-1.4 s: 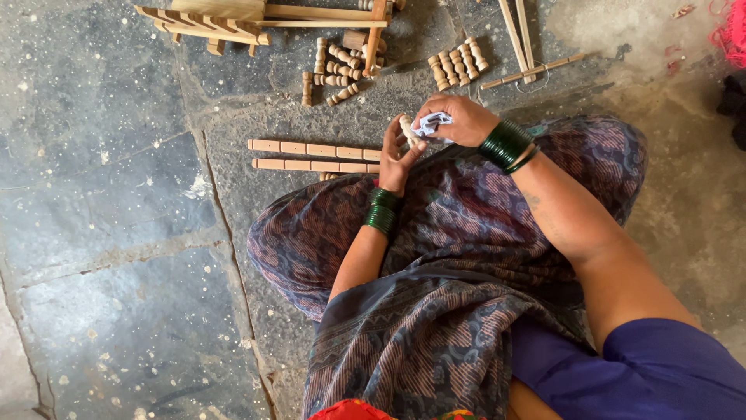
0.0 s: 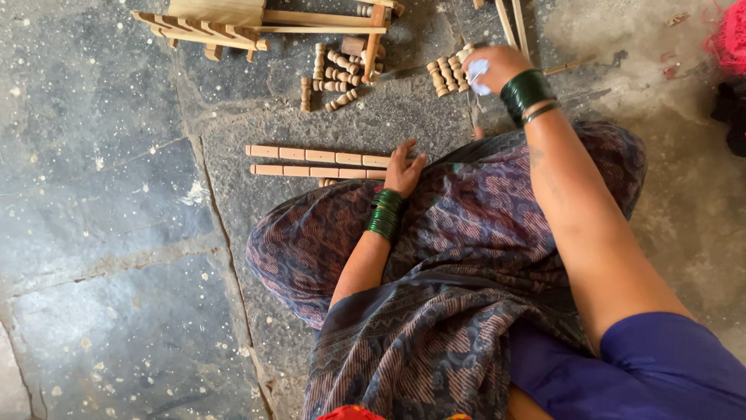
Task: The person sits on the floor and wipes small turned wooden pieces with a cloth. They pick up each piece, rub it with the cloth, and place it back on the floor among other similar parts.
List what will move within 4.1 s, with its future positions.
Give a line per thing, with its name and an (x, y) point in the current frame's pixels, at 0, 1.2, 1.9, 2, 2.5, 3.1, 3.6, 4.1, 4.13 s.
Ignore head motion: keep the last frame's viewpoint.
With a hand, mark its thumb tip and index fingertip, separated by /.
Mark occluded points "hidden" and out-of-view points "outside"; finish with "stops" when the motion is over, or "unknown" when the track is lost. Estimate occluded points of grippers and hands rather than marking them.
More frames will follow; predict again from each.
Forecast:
small pale blue cloth: (478, 76) (512, 77) (375, 117) (368, 122) (371, 126) (372, 127) (454, 112) (437, 148) (438, 149)
turned wooden spindle: (465, 54) (507, 52) (506, 62) stops
turned wooden spindle: (342, 100) (342, 100) (342, 100) (342, 100) (346, 108) (349, 111) (420, 91) (408, 135) (409, 135)
left hand: (426, 151)/(416, 133) (442, 157)/(435, 138) (463, 157)/(460, 151) (466, 159)/(458, 154) (472, 161)/(470, 155) (461, 148)/(458, 148) (407, 122)/(417, 109) (404, 140)/(410, 123) (404, 141)/(410, 123)
right hand: (468, 78)/(456, 68) (509, 72)/(492, 80) (390, 114)/(363, 112) (379, 117)/(354, 115) (374, 116)/(362, 112) (387, 115)/(360, 113) (468, 110)/(432, 99) (449, 146)/(425, 145) (448, 147)/(424, 146)

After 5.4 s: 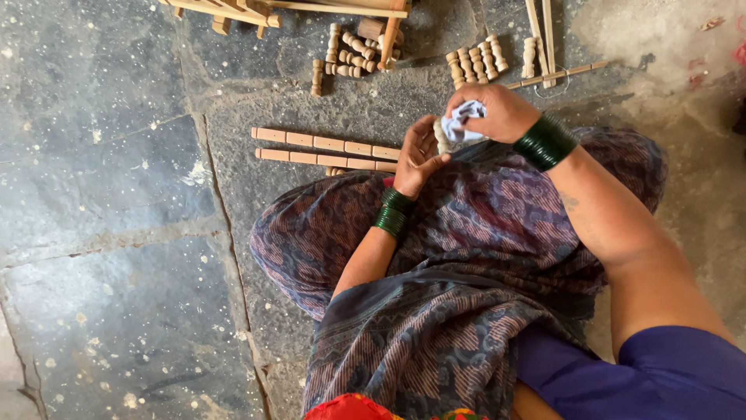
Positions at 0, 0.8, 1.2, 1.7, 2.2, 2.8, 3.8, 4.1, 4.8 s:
small pale blue cloth: (464, 120) (445, 126) (471, 133) (465, 110) (461, 118) (453, 127) (462, 109) (453, 132) (453, 116)
turned wooden spindle: (442, 136) (420, 126) (454, 149) (438, 139) (430, 131) (420, 128) (441, 138) (429, 142) (422, 129)
left hand: (449, 158)/(432, 117) (403, 129)/(419, 109) (451, 164)/(448, 122) (432, 145)/(439, 121) (420, 135)/(431, 123) (400, 128)/(427, 123) (437, 153)/(437, 121) (423, 145)/(429, 119) (411, 132)/(427, 122)
right hand: (460, 125)/(453, 117) (439, 135)/(429, 111) (467, 144)/(453, 134) (454, 123)/(455, 112) (451, 124)/(451, 113) (442, 139)/(434, 121) (451, 121)/(450, 109) (448, 143)/(442, 130) (443, 123)/(443, 111)

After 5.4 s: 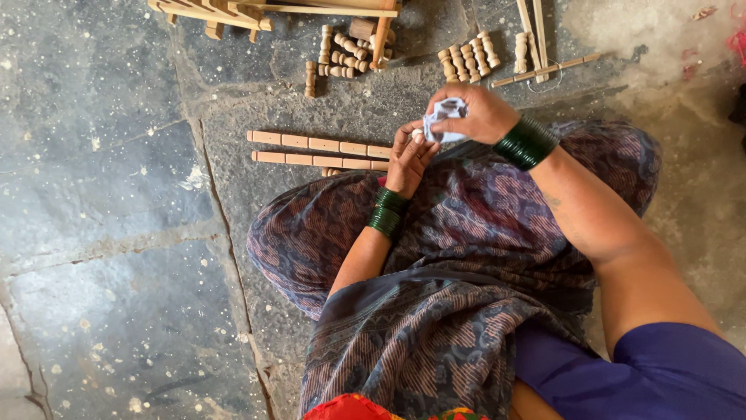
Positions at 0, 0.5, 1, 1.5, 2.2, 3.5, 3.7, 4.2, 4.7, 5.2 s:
turned wooden spindle: (420, 135) (414, 132) (417, 134) (420, 132) (440, 139) (423, 122) (425, 120) stops
left hand: (419, 136)/(421, 123) (411, 131)/(418, 125) (415, 134)/(418, 127) (413, 134)/(421, 116) (452, 158)/(426, 116) (420, 135)/(406, 132) (424, 134)/(410, 128) (423, 131)/(416, 129) (425, 132)/(415, 126) (429, 135)/(421, 128)
right hand: (437, 129)/(436, 117) (437, 133)/(431, 121) (435, 134)/(430, 123) (435, 132)/(434, 119) (441, 119)/(439, 110) (434, 124)/(428, 107) (438, 114)/(434, 106) (441, 95)/(443, 101) stops

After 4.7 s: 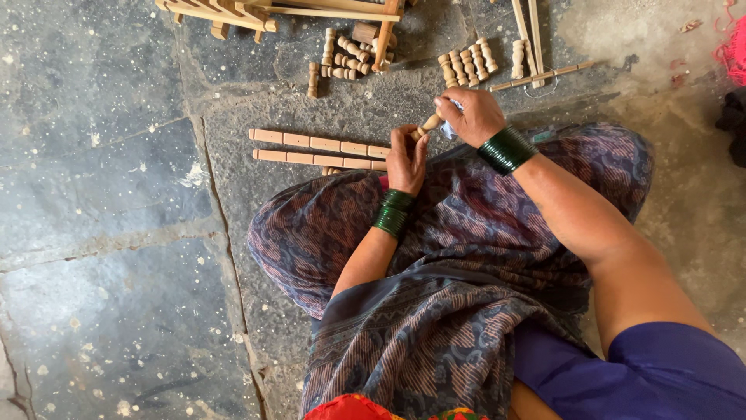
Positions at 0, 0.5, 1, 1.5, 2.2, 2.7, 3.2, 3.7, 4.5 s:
small pale blue cloth: (451, 124) (450, 122) (450, 120) (454, 124) (527, 64) (520, 79) (452, 85) (397, 102) (395, 77)
turned wooden spindle: (429, 124) (429, 125) (430, 125) (426, 125) (513, 45) (504, 62) (513, 67) stops
left hand: (424, 136)/(414, 131) (428, 139)/(419, 133) (429, 138)/(419, 133) (402, 130)/(422, 143) (438, 159)/(439, 156) (443, 164)/(443, 159) (469, 164)/(467, 159) (475, 164)/(471, 158) (481, 168)/(474, 166)
right hand: (438, 101)/(443, 105) (437, 101)/(443, 104) (437, 100)/(443, 102) (432, 125)/(432, 114) (520, 34)/(533, 42) (504, 65)/(520, 63) (433, 81)/(432, 58) (379, 103)/(372, 67) (382, 64)/(379, 58)

